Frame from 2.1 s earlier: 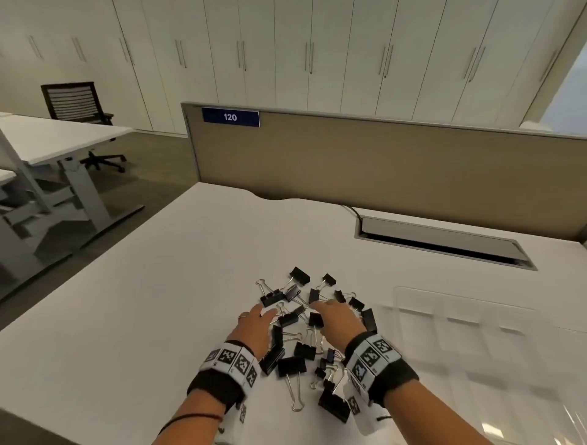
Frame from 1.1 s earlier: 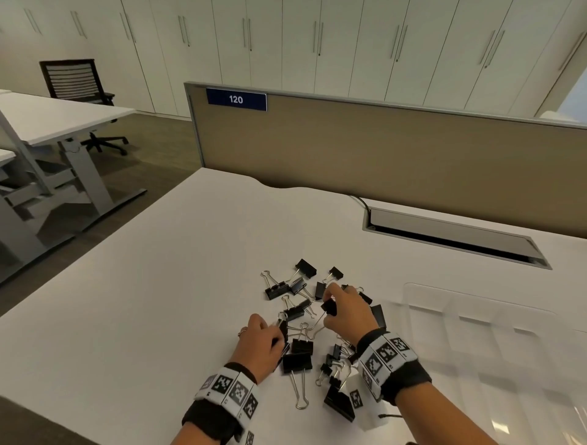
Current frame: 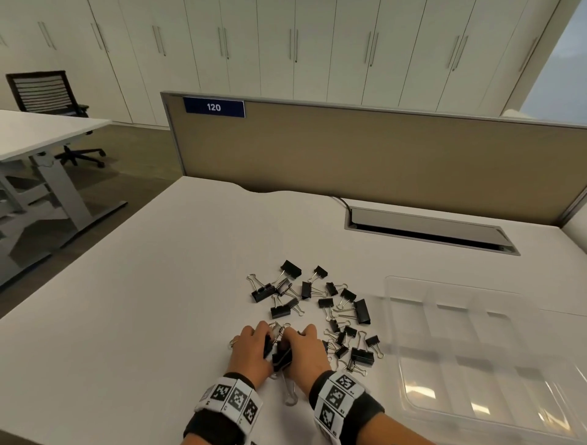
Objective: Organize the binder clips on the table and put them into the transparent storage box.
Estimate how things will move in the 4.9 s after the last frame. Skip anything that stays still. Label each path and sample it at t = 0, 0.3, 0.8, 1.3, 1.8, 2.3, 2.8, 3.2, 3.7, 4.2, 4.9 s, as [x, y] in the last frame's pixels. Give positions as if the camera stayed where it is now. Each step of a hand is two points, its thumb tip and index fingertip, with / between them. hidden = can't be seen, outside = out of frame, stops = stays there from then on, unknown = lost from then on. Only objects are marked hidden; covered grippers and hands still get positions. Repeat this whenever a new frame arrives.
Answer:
large black binder clip: [283, 358] [289, 349] [414, 285] [428, 295] [428, 295] hidden hidden hidden hidden hidden hidden
large black binder clip: [268, 346] [267, 337] [380, 282] [392, 294] [402, 305] [402, 305] [402, 305] [402, 305] [402, 305] [402, 305] hidden
large black binder clip: [330, 397] [330, 397] [330, 397] [330, 397] [330, 397] [330, 397] [330, 397] [330, 397] [338, 400] [322, 372] hidden
large black binder clip: [263, 293] [263, 293] [263, 293] [263, 293] [263, 293] [255, 290] [246, 288] hidden hidden hidden hidden
large black binder clip: [361, 311] [361, 311] [361, 311] [361, 311] [361, 311] hidden hidden hidden hidden [346, 308] [332, 290]
left hand: [274, 351]/[271, 334] [263, 346]/[271, 328] [357, 291]/[380, 278] [406, 302]/[419, 288] [359, 275]/[370, 264] [266, 292]/[272, 272] [266, 299]/[270, 288] [267, 302]/[274, 288] [328, 404]/[340, 367] [314, 376]/[323, 355] [279, 271]/[289, 257]
right hand: [289, 355]/[283, 338] [294, 354]/[285, 336] [417, 297]/[406, 282] [441, 300]/[431, 283] [414, 288]/[400, 279] [344, 308]/[346, 293] [347, 305]/[351, 302] [346, 300]/[348, 301] [351, 303]/[353, 303] [348, 305]/[352, 299] [332, 292]/[344, 277]

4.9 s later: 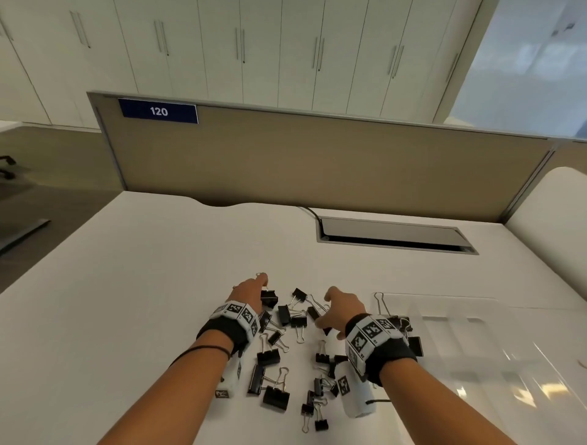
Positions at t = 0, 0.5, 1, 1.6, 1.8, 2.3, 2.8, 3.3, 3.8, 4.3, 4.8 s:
large black binder clip: [269, 298] [267, 302] [346, 284] hidden hidden hidden hidden hidden hidden hidden hidden
large black binder clip: [317, 317] [296, 293] [401, 307] hidden hidden hidden hidden hidden hidden hidden hidden
left hand: [256, 302]/[265, 283] [260, 300]/[264, 292] [333, 283]/[346, 272] [402, 337]/[419, 331] [409, 334]/[410, 322] [407, 330]/[403, 324] [397, 331]/[413, 323] [411, 366]/[406, 353] [393, 309]/[400, 309] [393, 307]/[397, 290] [370, 299]/[377, 289]
right hand: [318, 320]/[328, 301] [293, 300]/[299, 294] [385, 296]/[406, 300] [444, 309]/[428, 294] [419, 297]/[395, 287] [401, 293]/[386, 288] [415, 297]/[413, 292] [419, 293]/[414, 293] [426, 336]/[416, 324] [402, 332]/[404, 324] [419, 321]/[413, 318]

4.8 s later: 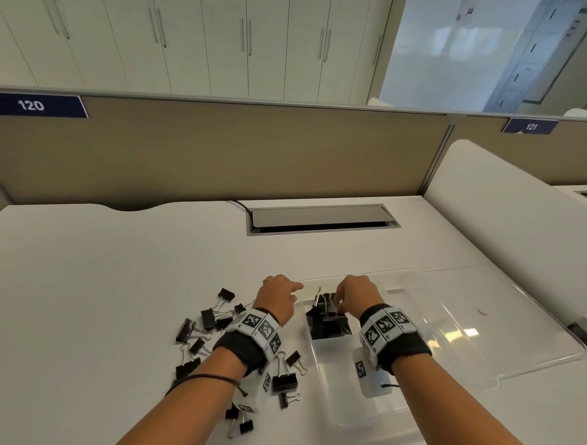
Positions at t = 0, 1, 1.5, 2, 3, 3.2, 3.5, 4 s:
medium black binder clip: hidden [191, 415] [210, 346] hidden hidden hidden hidden hidden
medium black binder clip: hidden hidden hidden hidden [161, 344] [166, 371] [165, 375] [169, 371]
medium black binder clip: [187, 369] [187, 369] [192, 376] [168, 404] [168, 404] [185, 377] [195, 387] [207, 385]
medium black binder clip: [185, 330] [185, 330] [185, 330] [186, 329] [238, 289] [244, 297] [256, 296] [257, 300]
left hand: [291, 289]/[300, 277] [176, 384]/[179, 355] [180, 379]/[190, 354] [151, 346]/[167, 310] [163, 349]/[161, 338] [172, 385]/[171, 369] [179, 402]/[174, 369] [180, 394]/[192, 373]
right hand: [340, 302]/[335, 300] [203, 422]/[193, 390] [214, 351]/[205, 337] [198, 321]/[202, 314] [238, 298]/[231, 291] [244, 307]/[236, 299] [256, 306]/[250, 298] [259, 307]/[252, 300]

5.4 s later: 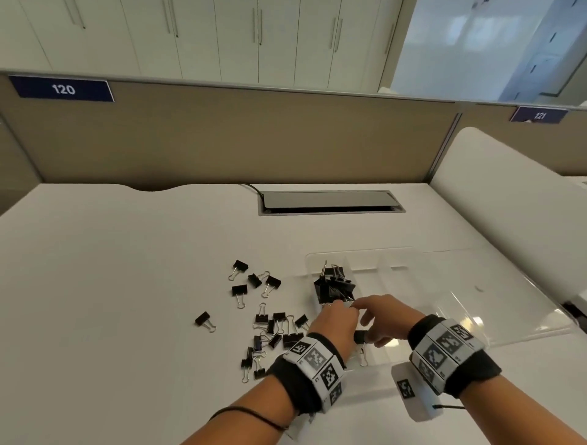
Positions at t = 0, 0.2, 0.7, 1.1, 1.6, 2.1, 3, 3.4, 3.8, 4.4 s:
medium black binder clip: [293, 340] hidden hidden hidden [347, 325] hidden hidden hidden hidden hidden
small black binder clip: [240, 266] [240, 266] [240, 266] [240, 266] [240, 266] [240, 266] [240, 266] [240, 266] [241, 271] [242, 279]
small black binder clip: [273, 283] [273, 283] [273, 283] [273, 283] [273, 283] [268, 281] hidden hidden hidden [263, 260]
small black binder clip: [254, 280] [254, 280] [254, 280] [254, 280] [254, 280] [254, 280] [254, 280] [243, 283] [245, 282] [269, 268]
left hand: [349, 335]/[353, 309] [316, 313]/[324, 291] [223, 314]/[228, 297] [208, 324]/[214, 307] [211, 317]/[216, 301] [237, 291]/[240, 275] [232, 292]/[230, 285] [218, 267]/[225, 251] [238, 270]/[239, 266] [225, 271]/[230, 269]
right hand: [370, 339]/[348, 310] [356, 323]/[340, 304] [280, 347]/[283, 324] [280, 335]/[272, 322] [352, 318]/[344, 311] [269, 268]/[267, 263] [264, 279]/[263, 280] [242, 280]/[244, 274] [236, 293]/[240, 268] [253, 268]/[259, 257]

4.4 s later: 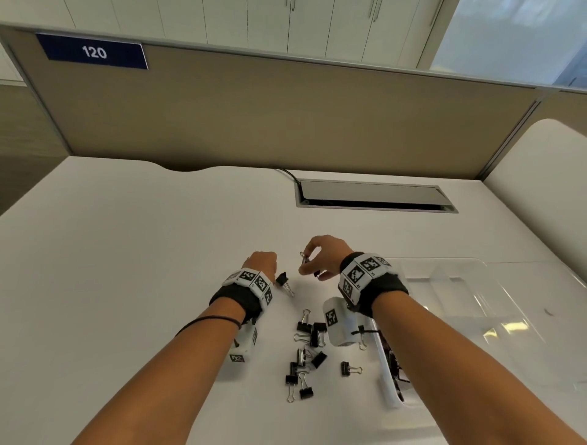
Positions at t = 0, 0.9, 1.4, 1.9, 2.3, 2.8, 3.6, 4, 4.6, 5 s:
small black binder clip: [283, 279] [292, 298] [343, 251] hidden hidden hidden hidden hidden hidden hidden
small black binder clip: [306, 261] [343, 265] [444, 262] hidden hidden hidden hidden hidden hidden hidden
left hand: [266, 270]/[270, 267] [283, 284]/[285, 280] [336, 249]/[334, 244] [437, 282]/[434, 262] [317, 290]/[322, 278] [299, 324]/[306, 316] [282, 320]/[292, 315] [291, 325]/[295, 320] [275, 319]/[286, 323] [238, 320]/[250, 303]
right hand: [301, 272]/[306, 259] [341, 277]/[335, 267] [442, 274]/[438, 264] [446, 290]/[437, 278] [373, 283]/[363, 277] [339, 325]/[338, 322] [326, 311]/[324, 309] [316, 320]/[315, 318] [322, 355]/[312, 347] [313, 356]/[311, 346]

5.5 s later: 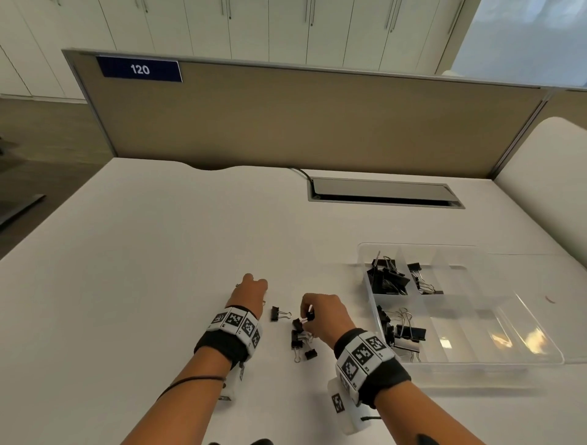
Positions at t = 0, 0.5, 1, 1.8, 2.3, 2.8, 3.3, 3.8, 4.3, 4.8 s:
small black binder clip: hidden hidden [258, 307] [279, 305] [324, 298] [373, 290] [428, 280] hidden hidden hidden
small black binder clip: [310, 315] [302, 293] [295, 271] hidden hidden [439, 277] hidden hidden hidden hidden
left hand: [255, 295]/[260, 289] [251, 291]/[251, 295] [248, 300]/[252, 291] [264, 301]/[276, 293] [276, 304]/[283, 299] [413, 274]/[411, 271] [423, 286]/[435, 264] [317, 361]/[301, 317] [313, 352]/[305, 328] [311, 356]/[306, 341]
right hand: [307, 320]/[301, 317] [267, 303]/[266, 306] [286, 280]/[283, 271] [301, 317]/[297, 316] [302, 309]/[295, 308] [437, 290]/[431, 287] [457, 292]/[449, 279] [332, 346]/[333, 325] [323, 330]/[318, 331] [315, 340]/[308, 333]

